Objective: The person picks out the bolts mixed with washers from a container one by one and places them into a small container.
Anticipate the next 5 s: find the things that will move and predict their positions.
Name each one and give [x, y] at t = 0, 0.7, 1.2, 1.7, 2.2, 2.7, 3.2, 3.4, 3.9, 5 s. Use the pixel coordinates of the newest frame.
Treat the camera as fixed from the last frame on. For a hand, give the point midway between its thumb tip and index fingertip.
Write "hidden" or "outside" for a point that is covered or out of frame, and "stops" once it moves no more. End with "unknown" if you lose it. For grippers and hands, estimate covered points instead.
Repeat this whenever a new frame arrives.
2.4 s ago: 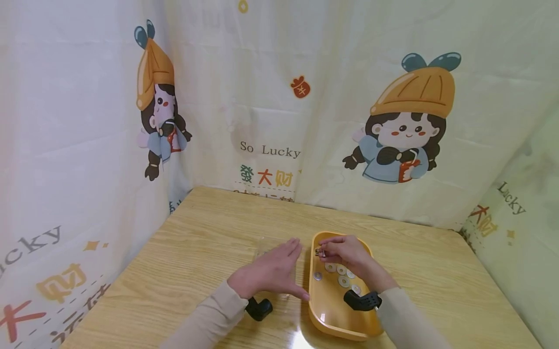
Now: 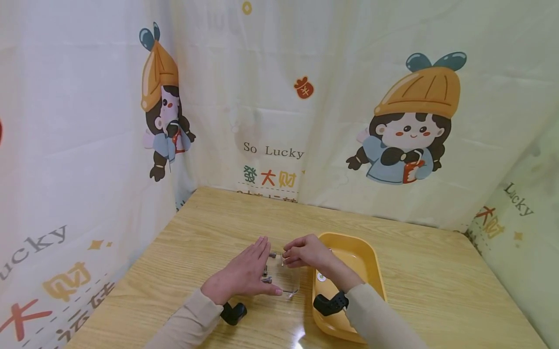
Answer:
right hand: [284, 253] [292, 249] [307, 243] [324, 240] [333, 245] [331, 252] [328, 253] [328, 253] [327, 254] [318, 259]

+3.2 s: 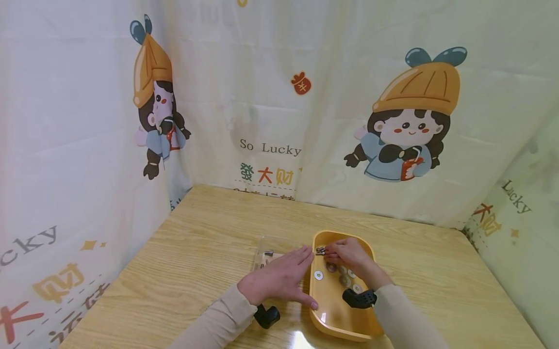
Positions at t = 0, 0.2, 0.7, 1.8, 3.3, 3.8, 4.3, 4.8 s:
silver metal bolt: [321, 254] [321, 254] [320, 256] hidden [320, 257] [319, 250] [316, 246] [308, 246]
right hand: [326, 252] [326, 252] [324, 252] [315, 258] [320, 252] [319, 246] [316, 241] [306, 242]

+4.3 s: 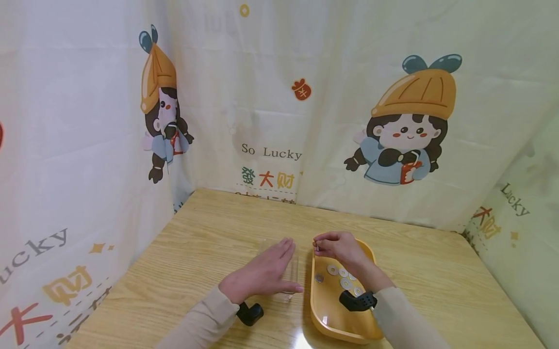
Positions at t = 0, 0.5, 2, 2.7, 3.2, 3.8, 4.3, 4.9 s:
silver metal bolt: [316, 248] [309, 248] [285, 257] [271, 268] [271, 268] hidden hidden hidden
left hand: [298, 268] [286, 266] unknown
right hand: [317, 243] [307, 244] [282, 254] [284, 252] [290, 248] [301, 245] [316, 241] [330, 242]

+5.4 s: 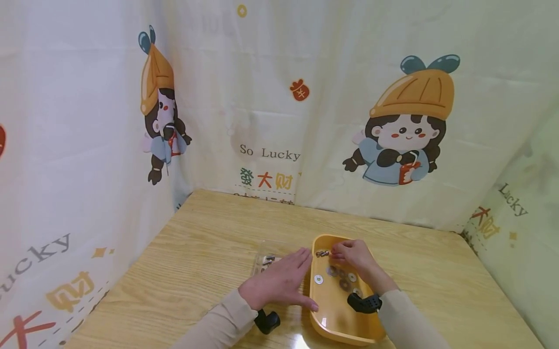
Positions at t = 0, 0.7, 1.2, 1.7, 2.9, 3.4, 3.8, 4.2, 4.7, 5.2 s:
right hand: [334, 251] [329, 254] [326, 255] [321, 256] [316, 256] [316, 257] [315, 258] [316, 256] [318, 256] [321, 250]

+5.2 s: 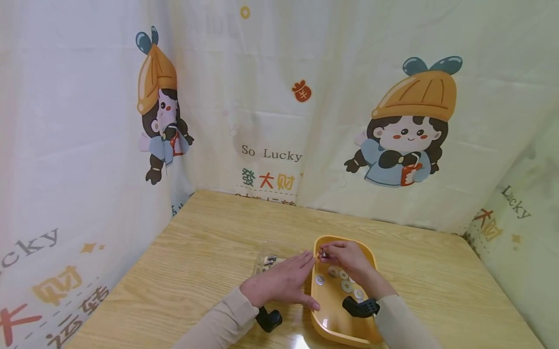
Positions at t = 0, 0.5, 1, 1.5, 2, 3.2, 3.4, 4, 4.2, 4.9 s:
silver metal bolt: [323, 255] [319, 249] [306, 251] [291, 256] [285, 259] hidden hidden hidden hidden hidden
left hand: [318, 284] [308, 275] [289, 270] [273, 270] [271, 270] [274, 268] [279, 267] [297, 267] [305, 270] [320, 284]
right hand: [323, 250] [318, 245] [302, 248] [288, 253] [282, 256] [295, 250] [301, 248] [320, 246] [326, 247] [331, 253]

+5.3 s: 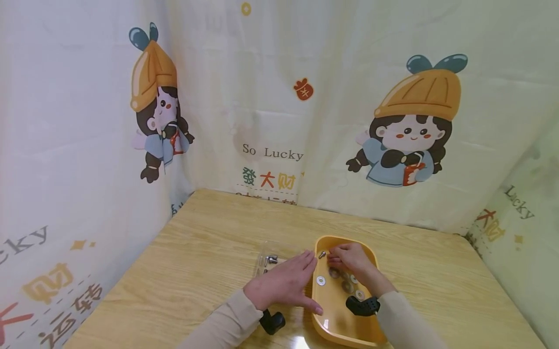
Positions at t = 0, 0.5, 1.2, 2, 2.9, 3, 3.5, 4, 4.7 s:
silver metal bolt: [321, 255] [321, 255] [319, 257] hidden [321, 259] [321, 257] [321, 252] [310, 250] [296, 257]
left hand: [321, 287] [322, 287] [321, 287] [321, 288] [321, 287] [321, 287] [313, 277] [298, 272] [282, 270]
right hand: [331, 254] [328, 253] [320, 257] [318, 258] [321, 255] [322, 254] [322, 250] [312, 249] [295, 254]

